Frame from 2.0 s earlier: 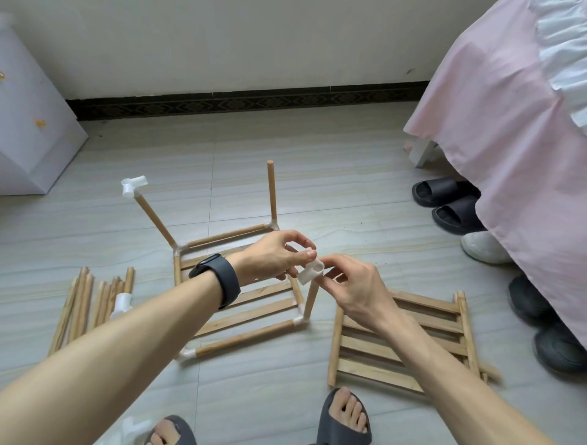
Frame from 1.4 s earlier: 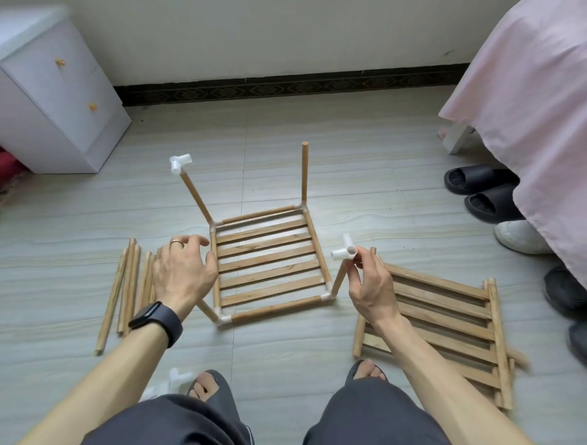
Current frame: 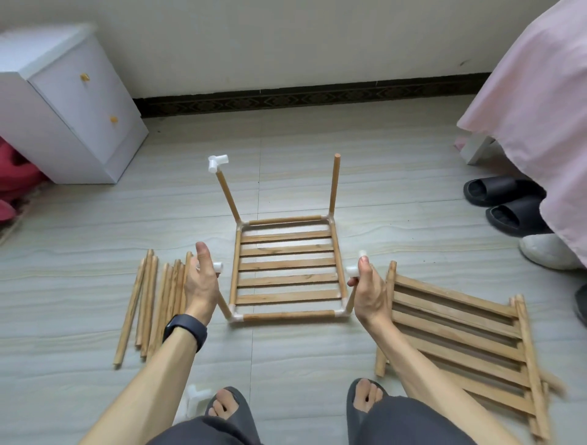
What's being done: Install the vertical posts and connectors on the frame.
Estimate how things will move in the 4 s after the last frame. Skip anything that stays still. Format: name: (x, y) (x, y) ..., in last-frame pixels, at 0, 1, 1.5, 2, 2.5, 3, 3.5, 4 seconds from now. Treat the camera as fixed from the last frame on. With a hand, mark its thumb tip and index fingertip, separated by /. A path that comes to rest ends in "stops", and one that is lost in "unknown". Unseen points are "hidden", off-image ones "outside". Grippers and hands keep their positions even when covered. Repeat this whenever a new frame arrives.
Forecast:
wooden rack frame with upright posts: (286, 262) (287, 281) stops
white plastic corner connector: (359, 266) (387, 313) stops
white plastic corner connector: hidden (201, 392) (201, 392) (209, 392) (206, 390) (138, 274) (246, 209) (314, 181)
left hand: (197, 242)/(208, 256) (185, 395)/(197, 367) (183, 376)/(189, 376) (203, 381)/(206, 385) (207, 387)/(207, 386) (132, 275)/(147, 276) (241, 192)/(245, 192) (284, 178)/(279, 175)
right hand: (365, 257)/(349, 280) (285, 330)/(288, 312) (279, 352)/(275, 319) (285, 367)/(278, 328) (285, 366)/(277, 327) (273, 359)/(280, 346) (259, 195)/(255, 196) (320, 181)/(316, 181)

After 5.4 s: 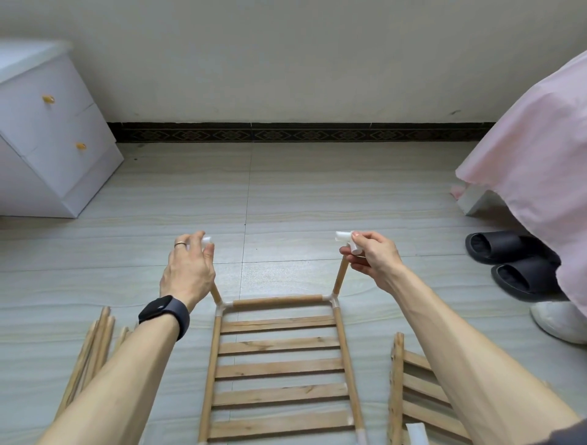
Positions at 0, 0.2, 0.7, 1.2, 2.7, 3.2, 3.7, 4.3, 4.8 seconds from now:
white plastic corner connector: (417, 434) (417, 434) (417, 434) (394, 423) (397, 392) stops
white plastic corner connector: (349, 240) (349, 239) (336, 215) stops
round wooden rod: (90, 375) (90, 375) (90, 375) (90, 375) (90, 375) (90, 375) (91, 368) (168, 276) (329, 365)
left hand: (208, 242)/(201, 233) (202, 245)/(187, 217) (152, 387)/(169, 373) (163, 406)/(186, 442) (141, 419)/(130, 412) outside (83, 442)/outside (95, 385)/(105, 362) (184, 368)/(178, 345)
right hand: (354, 234)/(352, 238) (354, 227)/(350, 236) (412, 378)/(390, 383) (396, 370)/(383, 403) (251, 409)/(257, 374) outside/(238, 412) outside/(237, 412) (225, 367)/(236, 357) (321, 378)/(311, 389)

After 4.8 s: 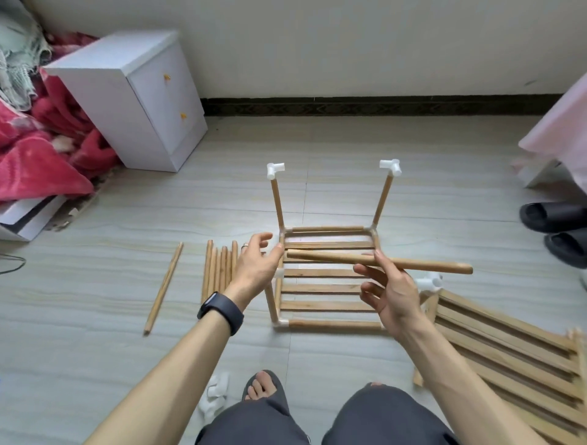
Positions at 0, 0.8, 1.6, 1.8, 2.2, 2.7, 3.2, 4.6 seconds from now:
white plastic corner connector: (430, 283) (430, 283) (430, 283) (426, 286) (429, 282) (423, 287) (428, 281) (422, 269)
round wooden rod: (378, 261) (366, 283) (347, 276) (344, 276) (330, 281) (330, 281) (347, 282) (342, 275)
left hand: (282, 242)/(274, 234) (268, 247)/(271, 270) (273, 246)/(271, 254) (334, 245)/(326, 229) (430, 289)/(418, 270) (421, 290)/(396, 285) (303, 241)/(296, 237) (273, 251)/(272, 263)
right hand: (374, 251)/(366, 258) (363, 272)/(356, 282) (349, 275)/(342, 292) (438, 261)/(435, 271) (427, 266)/(410, 281) (430, 261)/(424, 286) (425, 274)/(417, 290) (414, 250)/(413, 272)

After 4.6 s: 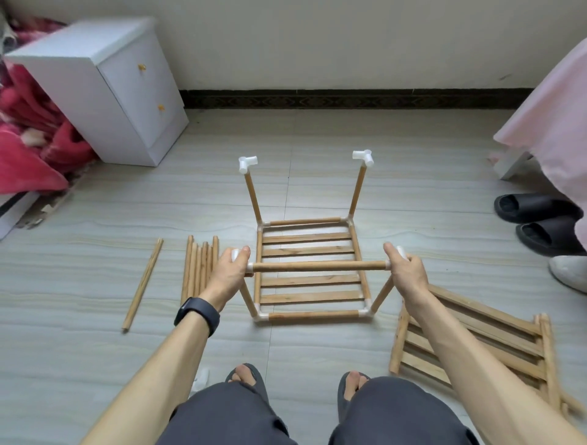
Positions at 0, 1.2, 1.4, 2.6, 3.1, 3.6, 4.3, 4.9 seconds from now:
white plastic corner connector: (395, 259) (338, 138) (313, 138) (249, 157) stops
white plastic corner connector: (363, 157) (230, 162) (214, 192) (243, 269) (247, 271) (238, 266) stops
round wooden rod: (319, 266) (367, 184) (359, 173) (308, 154) stops
round wooden rod: (143, 284) (143, 284) (143, 284) (143, 284) (143, 284) (143, 284) (154, 276) (259, 201)
left hand: (247, 244)/(247, 256) (260, 233)/(267, 238) (310, 244)/(309, 237) (232, 240)/(249, 262) (232, 241)/(250, 260) (188, 285)/(182, 288) (154, 311)/(159, 306) (212, 248)/(221, 230)
right hand: (386, 240)/(386, 261) (372, 213)/(388, 197) (374, 198)/(391, 176) (391, 235)/(385, 258) (393, 232)/(384, 254) (288, 304)/(295, 276) (280, 310)/(278, 295) (279, 229)/(282, 232)

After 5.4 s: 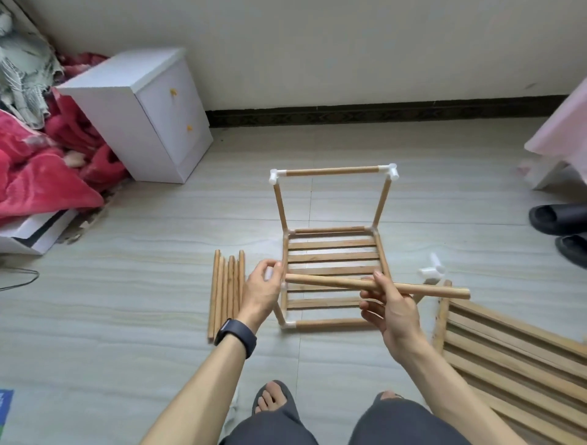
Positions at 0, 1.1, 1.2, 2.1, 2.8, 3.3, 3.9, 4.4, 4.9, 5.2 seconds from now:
wooden rack frame with upright posts: (334, 270) (331, 269) (332, 268) (363, 264) (363, 264) (363, 264) (340, 264) (336, 265) (335, 267) (336, 275)
white plastic corner connector: (276, 175) (268, 177) (266, 177) (296, 175) (296, 175) (296, 175) (287, 170) (281, 171) (280, 171) (275, 180)
white plastic corner connector: (281, 277) (269, 293) (267, 293) (276, 279) (276, 279) (276, 279) (272, 270) (277, 268) (276, 270) (266, 289)
round wooden rod: (332, 171) (326, 169) (324, 168) (349, 174) (349, 174) (349, 174) (343, 170) (335, 169) (334, 168) (332, 175)
round wooden rod: (378, 286) (351, 281) (347, 281) (352, 280) (348, 287) (349, 284) (346, 278) (344, 269) (346, 270) (349, 289)
left hand: (280, 261)/(283, 266) (264, 269)/(267, 280) (262, 268)/(266, 280) (413, 287)/(406, 266) (403, 290)/(392, 285) (357, 256)/(352, 254) (269, 260)/(279, 258) (271, 257)/(282, 253) (271, 249)/(273, 255) (364, 248)/(357, 237)
right hand: (374, 272)/(363, 283) (339, 268)/(335, 281) (335, 269)/(332, 284) (429, 264)/(416, 280) (432, 265)/(419, 296) (429, 263)/(418, 292) (422, 270)/(421, 293) (412, 255)/(401, 269) (416, 248)/(411, 266) (456, 286)/(446, 298)

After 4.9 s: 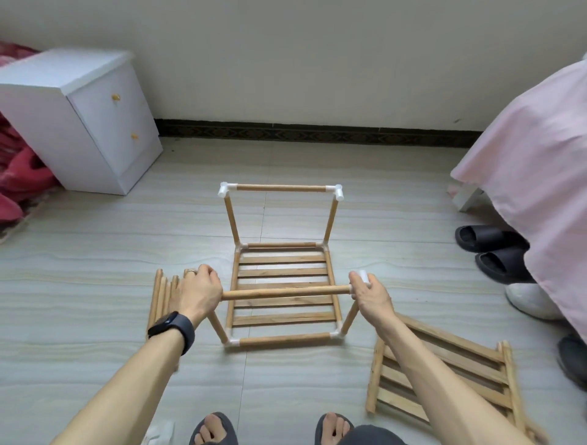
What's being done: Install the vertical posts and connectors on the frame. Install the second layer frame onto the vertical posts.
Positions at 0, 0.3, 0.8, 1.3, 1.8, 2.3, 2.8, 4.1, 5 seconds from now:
white plastic corner connector: (227, 188) (220, 198) stops
white plastic corner connector: (215, 294) (205, 317) stops
round wooden rod: (286, 292) (288, 314) stops
slatted wooden shelf panel: (445, 378) (445, 378) (447, 378) (483, 369) (444, 222) (291, 179) (278, 204) (282, 240) (275, 248)
left hand: (211, 271)/(215, 277) (303, 270)/(298, 258) (353, 292)/(339, 292) (360, 309)/(346, 312) (344, 200)/(338, 224) (180, 188)/(189, 209) (177, 224)/(195, 237) (198, 296)/(198, 279) (196, 282)/(199, 287)
right hand: (353, 268)/(351, 285) (389, 304)/(381, 316) (397, 401)/(410, 398) (435, 334)/(436, 344) (374, 262)/(371, 237) (323, 246)/(338, 207) (372, 227)/(358, 245) (354, 247)/(349, 266) (371, 277)/(357, 282)

